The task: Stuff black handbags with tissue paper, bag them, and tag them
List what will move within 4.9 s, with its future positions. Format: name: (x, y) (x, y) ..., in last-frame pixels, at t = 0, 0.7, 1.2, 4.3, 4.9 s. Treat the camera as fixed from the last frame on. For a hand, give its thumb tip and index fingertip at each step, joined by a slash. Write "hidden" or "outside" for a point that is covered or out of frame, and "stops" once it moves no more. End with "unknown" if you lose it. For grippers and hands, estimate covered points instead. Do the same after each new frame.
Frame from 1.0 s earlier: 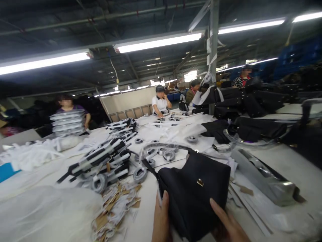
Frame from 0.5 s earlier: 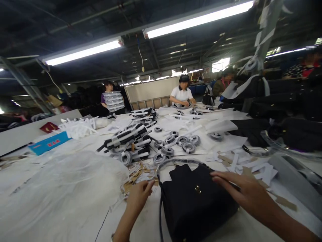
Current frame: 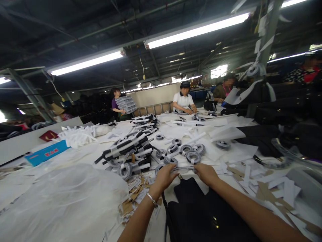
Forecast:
black handbag with gold clasp: (204, 216) (228, 241) (222, 230) (212, 225) (211, 230)
left hand: (179, 173)/(177, 166) (160, 178)/(170, 176) (177, 211)/(168, 196) unknown
right hand: (194, 172)/(194, 169) (218, 167)/(211, 159) (222, 176)/(217, 172) outside/(207, 213) outside/(218, 207)

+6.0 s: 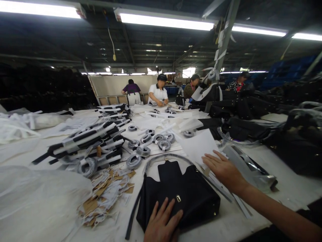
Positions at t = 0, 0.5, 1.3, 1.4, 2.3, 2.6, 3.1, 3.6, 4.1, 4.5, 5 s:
white tissue paper sheet: (201, 148) (193, 180) (180, 194) (181, 195) (180, 193) stops
left hand: (178, 224)/(182, 211) (176, 225)/(182, 211) (175, 232)/(179, 216) (174, 235)/(179, 220) (177, 209)/(175, 190) (174, 215)/(174, 191) (169, 208)/(169, 190) (163, 215)/(175, 197) (170, 215)/(176, 196) (172, 217)/(176, 194) (174, 217)/(175, 194)
right hand: (213, 165)/(202, 162) (191, 201)/(185, 196) (179, 218)/(165, 204) (180, 220)/(166, 204) (188, 205)/(178, 188) (191, 207)/(179, 197) (186, 207)/(174, 193) (189, 205)/(178, 200) (187, 203)/(176, 193) (188, 205)/(176, 194) (189, 205)/(177, 194)

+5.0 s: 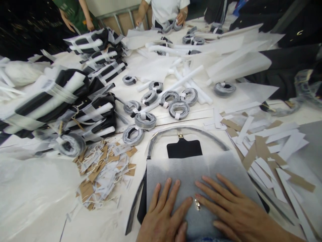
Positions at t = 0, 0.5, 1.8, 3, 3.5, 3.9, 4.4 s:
black handbag with gold clasp: (195, 196) (194, 185) (193, 186) (196, 198) (196, 199) (198, 209) (198, 208)
white tissue paper sheet: (195, 194) (193, 182) (193, 186) (199, 201) (206, 209) (207, 212) (202, 215)
left hand: (187, 224)/(191, 199) (176, 183)/(176, 169) (176, 170)/(175, 161) (198, 231)/(194, 189) (197, 235)/(195, 194) (195, 232)/(195, 195) (199, 240)/(192, 200)
right hand: (212, 212)/(195, 197) (211, 185)/(202, 168) unknown

